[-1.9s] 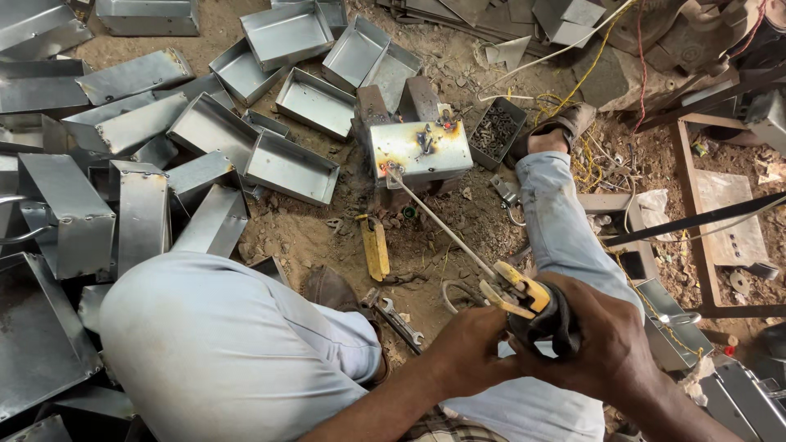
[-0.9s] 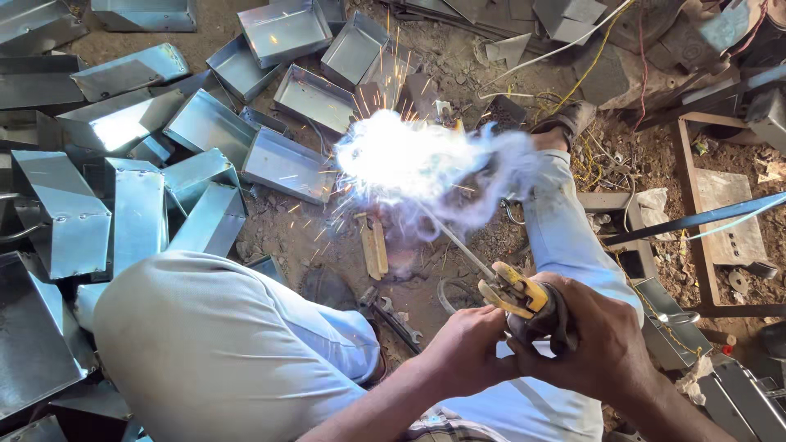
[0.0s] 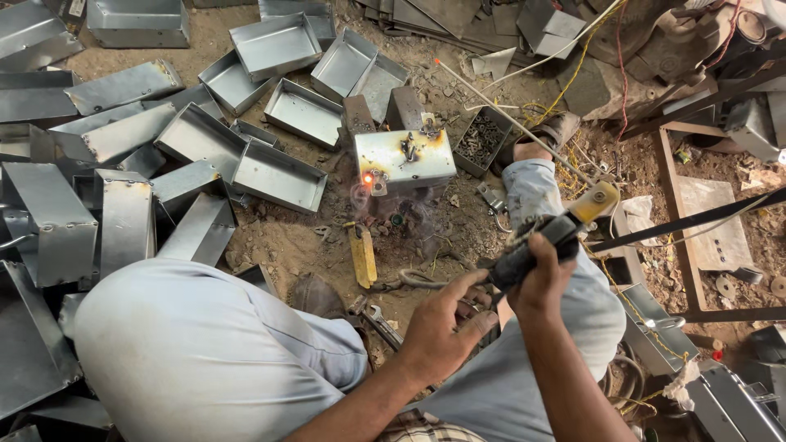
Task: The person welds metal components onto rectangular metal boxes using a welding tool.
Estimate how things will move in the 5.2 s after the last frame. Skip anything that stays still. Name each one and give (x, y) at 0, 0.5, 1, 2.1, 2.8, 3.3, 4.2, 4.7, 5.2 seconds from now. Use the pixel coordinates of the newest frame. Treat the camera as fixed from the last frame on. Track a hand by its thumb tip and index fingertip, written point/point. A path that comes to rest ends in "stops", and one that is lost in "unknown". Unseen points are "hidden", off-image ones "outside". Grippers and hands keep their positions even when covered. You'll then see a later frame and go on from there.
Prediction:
yellow and black welding electrode holder with rod: (550, 237) (511, 241) (540, 241) (526, 113) (509, 212) (491, 225) (508, 230) stops
left hand: (497, 320)/(486, 273) (492, 318)/(493, 297) (441, 383)/(458, 320) (279, 330)/(270, 311) (246, 312)/(237, 297) (331, 289)/(333, 233) (339, 232)/(340, 214) (330, 156)/(333, 170) (332, 152)/(350, 178)
right hand: (529, 243)/(541, 225) (511, 228)/(499, 233) (519, 233)/(532, 226) (509, 132)/(539, 98) (502, 199)/(509, 196) (495, 209)/(486, 214) (472, 169)/(464, 165) (468, 183)/(468, 179) (470, 190)/(446, 191)

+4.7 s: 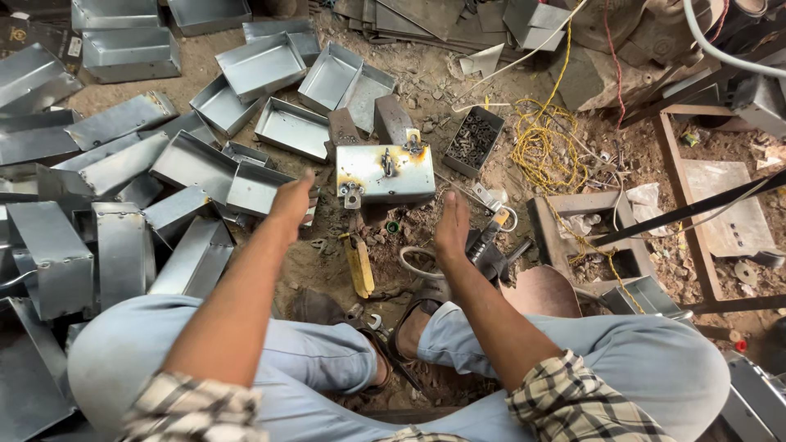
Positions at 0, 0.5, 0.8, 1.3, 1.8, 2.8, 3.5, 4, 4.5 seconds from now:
metal box with welded tabs and scorch marks: (384, 174) (387, 175) (390, 166) (389, 167) (381, 169) (613, 206) hidden hidden hidden
small dark hammer: (383, 350) (383, 350) (383, 350) (383, 350) (383, 350) (383, 350) (383, 350) (391, 340) (385, 333)
left hand: (309, 172)/(315, 185) (312, 168)/(332, 191) (336, 175)/(342, 178) (334, 178)/(340, 182) (324, 195)/(336, 201) (301, 160)/(306, 158) (345, 223)/(341, 204) (379, 313)/(378, 308) (402, 358)/(391, 336)
right hand: (452, 190)/(455, 185) (456, 196)/(434, 198) (449, 196)/(435, 192) (438, 191)/(432, 193) (433, 170)/(424, 175) (633, 206)/(637, 197) outside outside/(781, 296) (643, 300)/(585, 275)

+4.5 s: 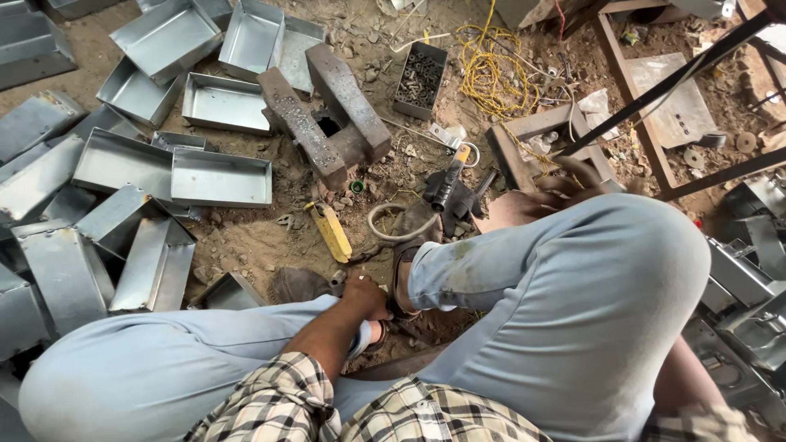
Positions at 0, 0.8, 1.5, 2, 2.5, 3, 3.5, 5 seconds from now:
metal box with loop handle: (15, 313) (15, 313) (15, 313) (15, 313) (15, 313) (15, 313) (15, 313) outside
small dark hammer: (368, 301) (314, 248) (325, 248) (306, 256) stops
left hand: (390, 321)/(376, 303) (347, 270)/(321, 248) (348, 257)/(332, 250) (280, 268)/(263, 237) (282, 260)/(268, 226) (267, 265)/(257, 225) (164, 252)/(144, 221) outside
right hand: (594, 212)/(541, 202) (553, 197)/(500, 190) (456, 127)/(435, 96) (399, 255)/(366, 228) (398, 252)/(366, 215) (391, 270)/(363, 235) (396, 270)/(364, 236) (397, 260)/(369, 230)

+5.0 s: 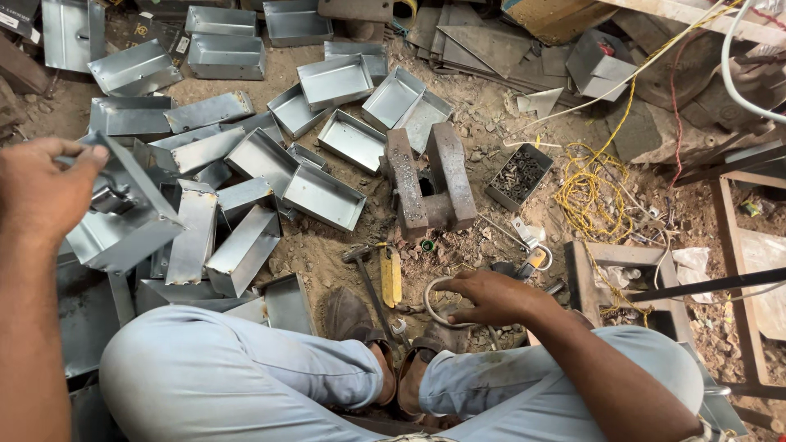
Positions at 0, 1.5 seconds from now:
metal box with loop handle: (120, 206) (442, 228)
left hand: (108, 156)/(92, 162) (451, 317)/(454, 265)
right hand: (452, 324)/(436, 284) (469, 246)/(453, 246)

